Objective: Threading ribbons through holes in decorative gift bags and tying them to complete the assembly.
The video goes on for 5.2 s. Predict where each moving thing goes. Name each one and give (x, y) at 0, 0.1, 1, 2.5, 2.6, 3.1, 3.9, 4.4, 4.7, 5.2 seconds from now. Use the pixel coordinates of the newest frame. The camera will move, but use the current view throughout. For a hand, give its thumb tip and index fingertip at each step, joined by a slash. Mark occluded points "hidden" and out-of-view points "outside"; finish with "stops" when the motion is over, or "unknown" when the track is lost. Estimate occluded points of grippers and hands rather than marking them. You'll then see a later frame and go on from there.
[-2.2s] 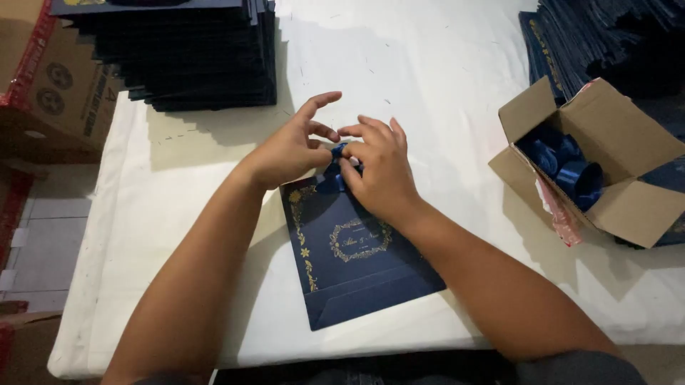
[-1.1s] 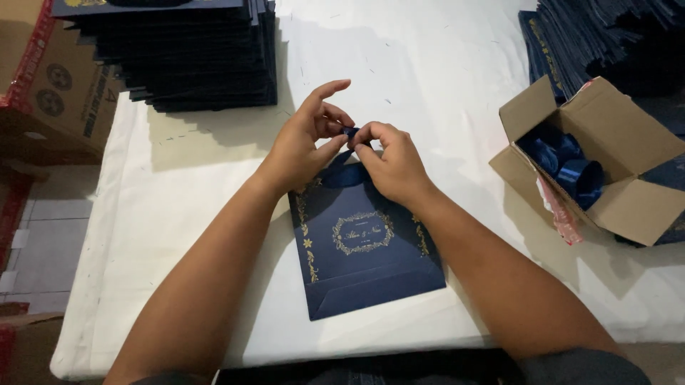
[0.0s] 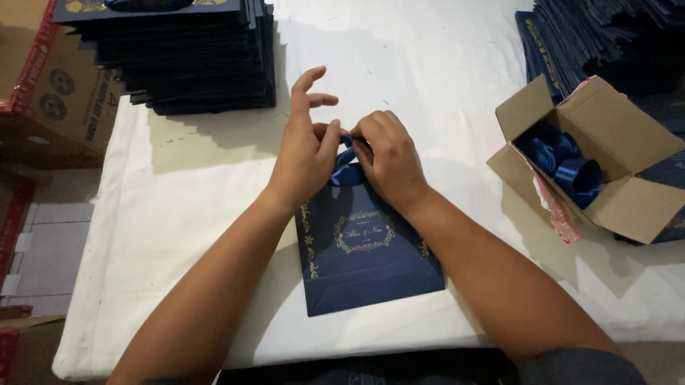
blue satin ribbon: (346, 163) (345, 163) (346, 162) (347, 164) (346, 164) (349, 163) (359, 161) stops
left hand: (335, 121)/(322, 73) (335, 126)/(322, 93) (352, 140)/(353, 133) (340, 119)/(343, 124) (340, 123)/(343, 126) (344, 117)/(347, 120) (367, 137)/(366, 122) (366, 147)/(369, 143) (360, 146)/(365, 143) (358, 144)/(363, 140)
right hand: (352, 136)/(356, 142) (356, 135)/(356, 137) (356, 138)/(358, 135) (352, 134)/(344, 134) (354, 133)/(346, 133) (354, 134)/(348, 137) (362, 121)/(361, 124) (355, 141)/(359, 133) (363, 138)/(369, 133) (363, 140)/(370, 135)

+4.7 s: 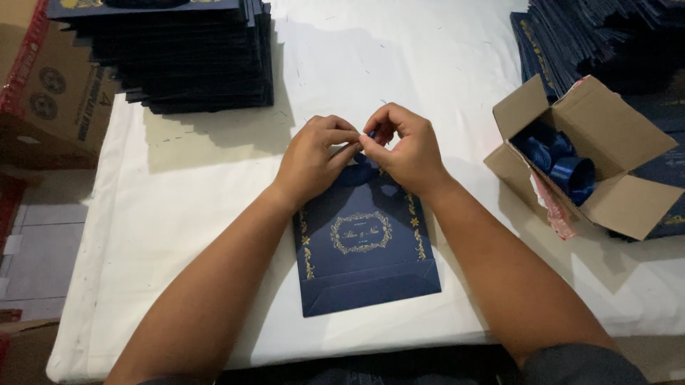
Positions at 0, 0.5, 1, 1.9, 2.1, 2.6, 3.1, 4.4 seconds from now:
navy gift bag with gold print: (362, 236) (362, 236) (362, 236) (362, 236) (362, 236) (362, 236) (363, 238) (432, 272)
blue satin ribbon: (362, 160) (361, 160) (360, 162) (359, 159) (359, 160) (360, 161) (356, 159) (411, 318)
left hand: (357, 145)/(362, 142) (356, 143)/(361, 139) (360, 147)/(366, 142) (354, 142)/(357, 141) (355, 144)/(357, 143) (359, 151)/(364, 146) (343, 145)/(338, 153) (334, 341)/(375, 344)
right hand: (361, 137)/(367, 132) (361, 139)/(368, 134) (373, 136)/(376, 130) (379, 120)/(374, 109) (379, 114)/(376, 116) (378, 111)/(378, 118) (389, 104)/(388, 104) (465, 384)/(450, 284)

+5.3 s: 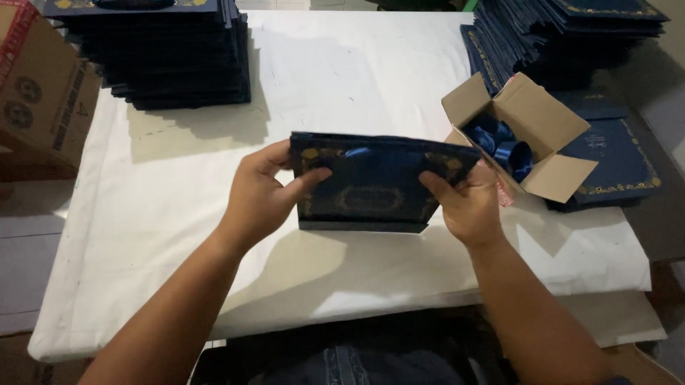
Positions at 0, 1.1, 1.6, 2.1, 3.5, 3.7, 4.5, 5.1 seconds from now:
navy gift bag with gold print: (375, 184) (362, 125) (242, 51) outside hidden hidden (241, 15) (241, 15)
blue satin ribbon: (372, 157) (362, 172) (263, 105) outside hidden hidden (207, 20) (207, 20)
navy gift bag with gold print: (604, 150) (604, 150) (604, 150) (604, 150) (604, 150) (604, 150) (518, 170) (357, 218)
left hand: (328, 177)/(322, 151) (288, 148)/(280, 121) (291, 172)/(292, 142) (289, 172)/(291, 142) (211, 211)/(207, 178) (199, 219)/(195, 185) (289, 170)/(292, 144) (341, 217)/(343, 163)
right hand: (414, 175)/(418, 165) (407, 127)/(410, 113) unknown

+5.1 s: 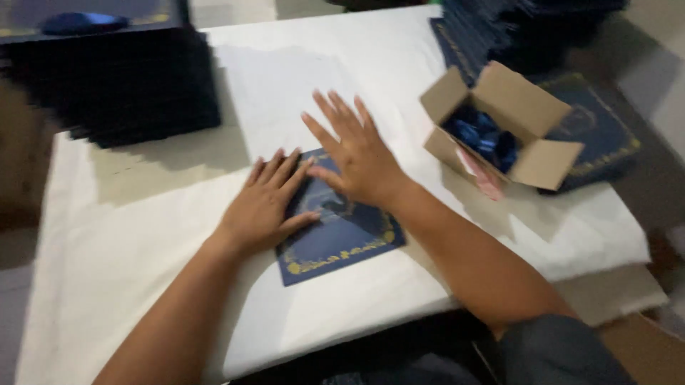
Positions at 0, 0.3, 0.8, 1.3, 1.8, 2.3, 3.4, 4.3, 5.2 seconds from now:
blue satin ribbon: hidden hidden (491, 140) (549, 104) (536, 105) (312, 151) (343, 158) (371, 118) (371, 122)
left hand: (319, 217)/(313, 161) (318, 222)/(316, 167) (319, 231)/(319, 175) (319, 233)/(319, 177) (319, 232)/(316, 175) (288, 186)/(293, 194) (321, 163)/(315, 163) (321, 152)/(316, 141) (321, 155)/(323, 147)
right hand: (307, 171)/(303, 116) (495, 117)/(482, 113) (509, 142)/(499, 138) (571, 81)/(559, 76) (454, 104)/(438, 98) (345, 130)/(338, 118) (345, 144)/(336, 125) (327, 149)/(325, 148) (332, 155)/(327, 159)

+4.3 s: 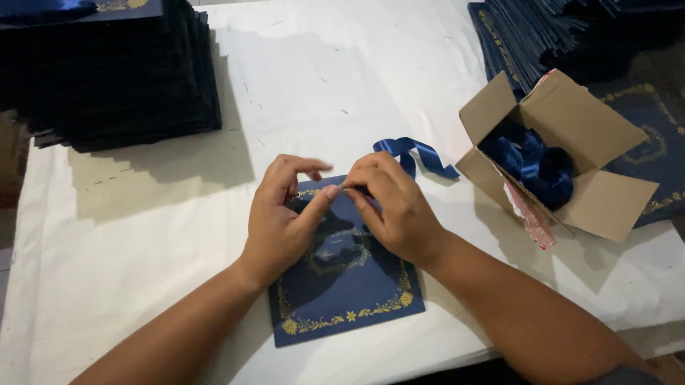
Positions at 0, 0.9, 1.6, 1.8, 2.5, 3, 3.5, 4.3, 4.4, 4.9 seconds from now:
navy gift bag with gold print: (340, 255) (340, 255) (340, 255) (340, 255) (340, 255) (340, 255) (340, 255) (337, 258) (334, 263) (333, 278)
blue satin ribbon: (405, 151) (403, 154) (400, 155) (399, 155) (397, 155) (395, 157) (396, 156) (412, 155) (411, 152) (390, 159)
left hand: (338, 189)/(333, 174) (337, 191)/(340, 183) (336, 194)/(340, 186) (331, 192)/(336, 184) (331, 201)/(339, 194) (330, 197)/(339, 189) (329, 189)/(335, 191) (340, 203)/(346, 167) (337, 204)/(339, 174) (329, 209)/(333, 197)
right hand: (346, 187)/(343, 185) (351, 191)/(345, 195) (350, 191)/(344, 199) (351, 189)/(344, 191) (349, 190)/(343, 192) (346, 189)/(340, 189) (344, 191)/(340, 192) (374, 167)/(373, 169) (369, 174)/(369, 175) (343, 205)/(352, 211)

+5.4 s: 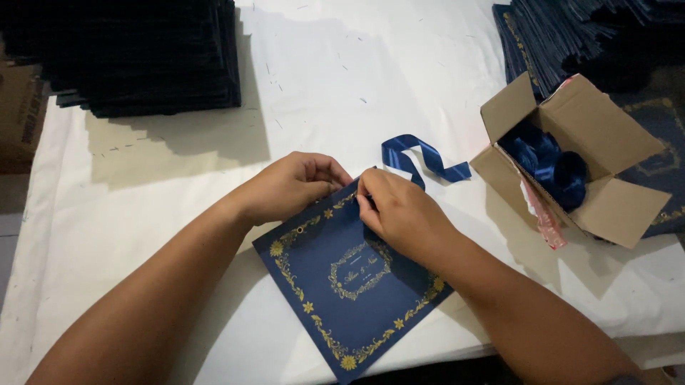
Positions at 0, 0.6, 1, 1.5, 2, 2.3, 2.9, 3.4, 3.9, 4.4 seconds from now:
navy gift bag with gold print: (359, 272) (361, 273) (360, 276) (332, 271) (316, 271) (368, 251) stops
blue satin ribbon: (405, 147) (405, 147) (407, 147) (399, 158) (398, 167) (348, 142) (316, 127) (377, 157) (382, 178) (371, 171)
left hand: (336, 187)/(354, 189) (343, 192)/(353, 189) (344, 199)/(350, 191) (285, 132)/(293, 120) (350, 206)/(346, 185) (362, 184)/(352, 181) (271, 78)/(286, 80) (352, 145)/(341, 133) (378, 167)/(371, 177) (363, 169)/(365, 161)
right hand: (358, 192)/(369, 201) (355, 196)/(365, 203) (352, 199)/(362, 199) (340, 227)/(352, 176) (399, 199)/(396, 187) (370, 169)/(365, 148) (367, 158)/(362, 166) (419, 167)/(428, 116) (369, 189)/(374, 148) (380, 166)/(375, 175)

